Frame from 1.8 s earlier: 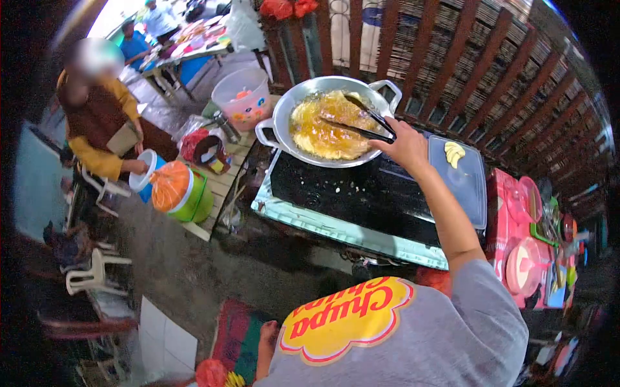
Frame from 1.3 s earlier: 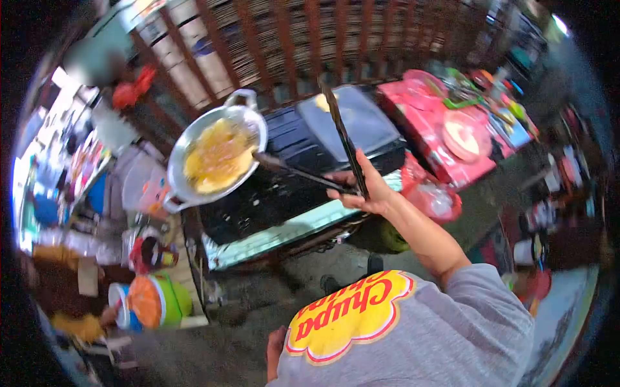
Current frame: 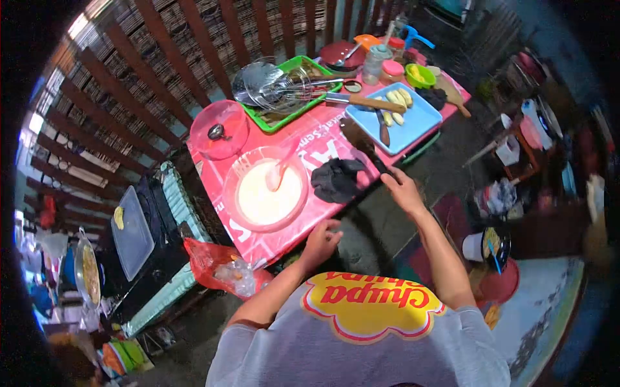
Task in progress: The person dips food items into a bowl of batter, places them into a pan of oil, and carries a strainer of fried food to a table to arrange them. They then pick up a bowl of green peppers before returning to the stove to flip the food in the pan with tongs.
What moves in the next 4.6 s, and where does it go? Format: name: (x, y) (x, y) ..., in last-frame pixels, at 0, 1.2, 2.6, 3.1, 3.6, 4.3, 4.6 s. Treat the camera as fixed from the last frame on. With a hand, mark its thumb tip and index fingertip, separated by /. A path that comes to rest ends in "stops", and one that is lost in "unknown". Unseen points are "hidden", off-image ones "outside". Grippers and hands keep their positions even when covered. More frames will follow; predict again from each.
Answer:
black tongs: (366, 147) (326, 84) (309, 88) (328, 81) (340, 56) (323, 75) (317, 81)
red-handled metal tongs: hidden hidden hidden hidden (291, 102) (319, 115) (319, 129)
black cloth: (337, 180) (335, 139) (326, 154) (324, 165) stops
wire skimmer with wooden handle: (283, 89) (283, 89) (267, 85) (272, 80) (287, 42) (275, 71) (265, 87)
fine mesh strainer: (258, 84) (258, 84) (258, 84) (275, 84) (266, 73) (260, 83) (266, 90)
left hand: (341, 236)/(336, 226) (361, 153)/(352, 145) (339, 133)/(331, 129) (336, 112)/(335, 113) (310, 89)/(305, 99) (331, 126)/(333, 134) (345, 147)/(348, 149)
right hand: (384, 175)/(385, 171) (346, 138)/(336, 135) (319, 101)/(313, 74) (344, 92)/(330, 69) (353, 71)/(342, 46) (337, 86)/(327, 64) (335, 90)/(323, 66)

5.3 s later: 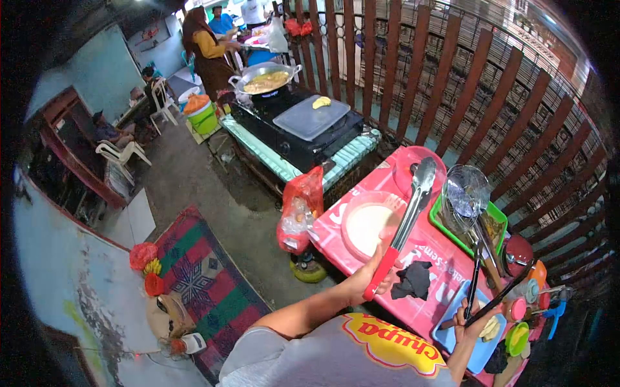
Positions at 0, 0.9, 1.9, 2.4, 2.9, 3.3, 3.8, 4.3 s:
black tongs: (481, 293) outside hidden hidden hidden hidden hidden hidden
red-handled metal tongs: (402, 227) (531, 383) hidden hidden hidden hidden hidden hidden
left hand: (383, 252)/(401, 264) outside unknown

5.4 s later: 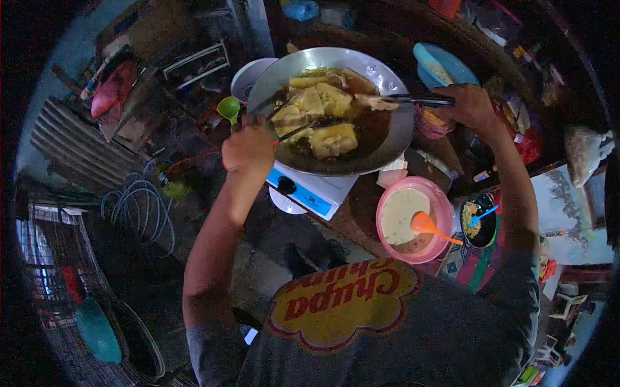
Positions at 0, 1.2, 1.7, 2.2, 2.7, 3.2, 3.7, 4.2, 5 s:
black tongs: (412, 100) (311, 127) (305, 93) (320, 115) (324, 109) (330, 103) (339, 98) (347, 87) (333, 70)
red-handled metal tongs: (287, 124) (226, 140) (192, 120) (195, 124) (221, 130) (227, 130) (234, 126) (244, 111) (225, 106)
battered fritter piece: hidden (289, 122) (277, 102) (290, 129) stops
left hand: (262, 141)/(258, 122) (208, 173)/(187, 147) (183, 160)/(160, 141) (184, 155)/(165, 131) (205, 166)/(189, 140) (213, 160)/(199, 135) (217, 158)/(202, 133) (227, 139)/(213, 112) (213, 139)/(197, 112)
right hand: (444, 113)/(438, 90) (334, 142)/(326, 116) (327, 108)/(331, 86) (336, 141)/(337, 108) (352, 124)/(342, 99) (352, 116)/(346, 89) (362, 110)/(352, 85) (370, 99)/(367, 77) (350, 84)/(358, 65)

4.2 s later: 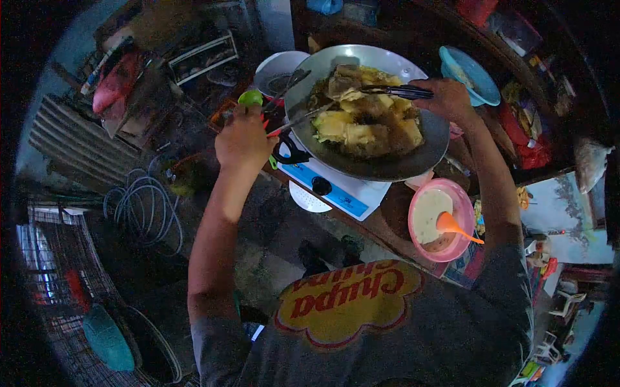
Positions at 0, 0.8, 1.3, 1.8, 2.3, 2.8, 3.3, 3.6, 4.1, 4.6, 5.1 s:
black tongs: (395, 91) (384, 73) (347, 92) (377, 103) (384, 80) (423, 88) (433, 157) (435, 116) (415, 116) (400, 105) (410, 94)
red-handled metal tongs: (291, 108) (272, 102) (252, 104) (272, 113) (282, 119) (305, 110) (294, 106) (304, 111) (317, 122) (320, 116) (329, 90)
battered fritter piece: (366, 138) (366, 138) (366, 138) (366, 138) (366, 138) (366, 138) (368, 154) stops
left hand: (271, 138)/(255, 107) (257, 138)/(236, 107) (235, 144)/(213, 117) (255, 152)/(232, 120) (266, 149)/(245, 119) (280, 143)/(262, 113) (271, 141)/(251, 112) (285, 148)/(267, 115) (294, 157)/(279, 129) (295, 148)/(282, 118) (311, 113)/(300, 89)
right hand: (418, 106)/(415, 83) (402, 90)/(407, 70) (369, 108)/(376, 86) (399, 122)/(394, 94) (402, 97)/(408, 78) (453, 109)/(450, 87) (456, 171)/(448, 143) (454, 138)/(453, 114) (438, 136)/(436, 109) (423, 123)/(421, 102) (432, 111)/(431, 90)

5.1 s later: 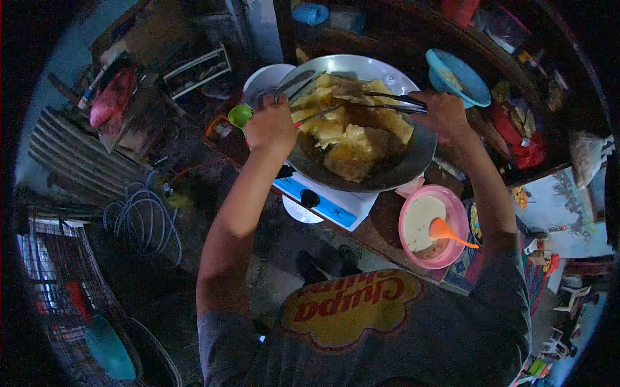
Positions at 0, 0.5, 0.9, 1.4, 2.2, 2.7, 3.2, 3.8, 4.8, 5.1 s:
black tongs: (391, 102) (392, 96) (351, 148) (395, 136) (413, 95) (442, 92) (451, 71) (452, 57) (374, 114) (368, 117)
red-handled metal tongs: (308, 104) (284, 104) (256, 106) (275, 123) (315, 111) (318, 103) (317, 106) (317, 103) (292, 128) (286, 127)
battered fritter piece: hidden hidden hidden hidden (380, 88) (407, 90) (407, 72) (402, 53) (388, 94) (388, 94)
left hand: (292, 128)/(280, 104) (263, 137)/(243, 112) (240, 144)/(218, 116) (252, 161)/(233, 131) (297, 135)/(284, 107) (301, 129)/(289, 102) (299, 128)/(288, 105) (300, 127)/(288, 104) (276, 153)/(258, 125) (270, 155)/(255, 129)
right hand: (415, 117)/(414, 96) (410, 113)/(413, 92) (370, 163)/(372, 134) (416, 150)/(419, 127) (438, 111)/(431, 91) (467, 103)/(459, 82) (471, 82)/(462, 62) (479, 74)/(469, 53) (393, 129)/(392, 104) (385, 132)/(387, 110)

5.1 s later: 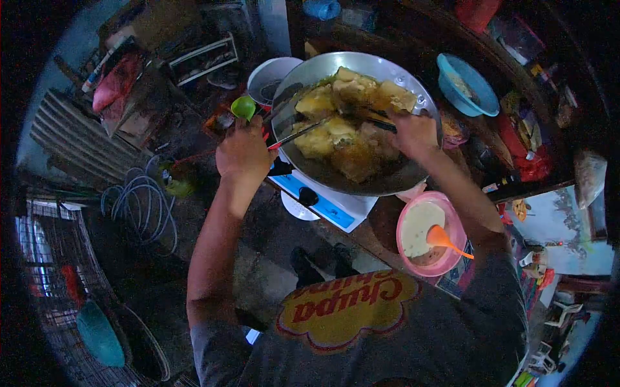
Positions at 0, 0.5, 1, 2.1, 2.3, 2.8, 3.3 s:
black tongs: (374, 118) (401, 81) (420, 73) (456, 151) (468, 143) (447, 131) (428, 145)
red-handled metal tongs: (289, 124) (293, 106) (308, 98) (325, 143) (318, 151) (313, 163) (309, 160)
battered fritter piece: (353, 95) (358, 82) (373, 65) (414, 170) (408, 170) (408, 170) (406, 163)
left hand: (270, 152)/(256, 123) (281, 131)/(264, 103) (296, 121)/(280, 93) (303, 171)/(292, 135) (297, 181)/(285, 144) (294, 189)/(285, 154) (286, 189)/(275, 155)
right hand: (390, 135)/(394, 113) (418, 98)/(426, 80) (440, 90)/(447, 73) (480, 164)/(465, 134) (485, 161)/(476, 129) (466, 152)/(467, 122) (446, 158)/(443, 132)

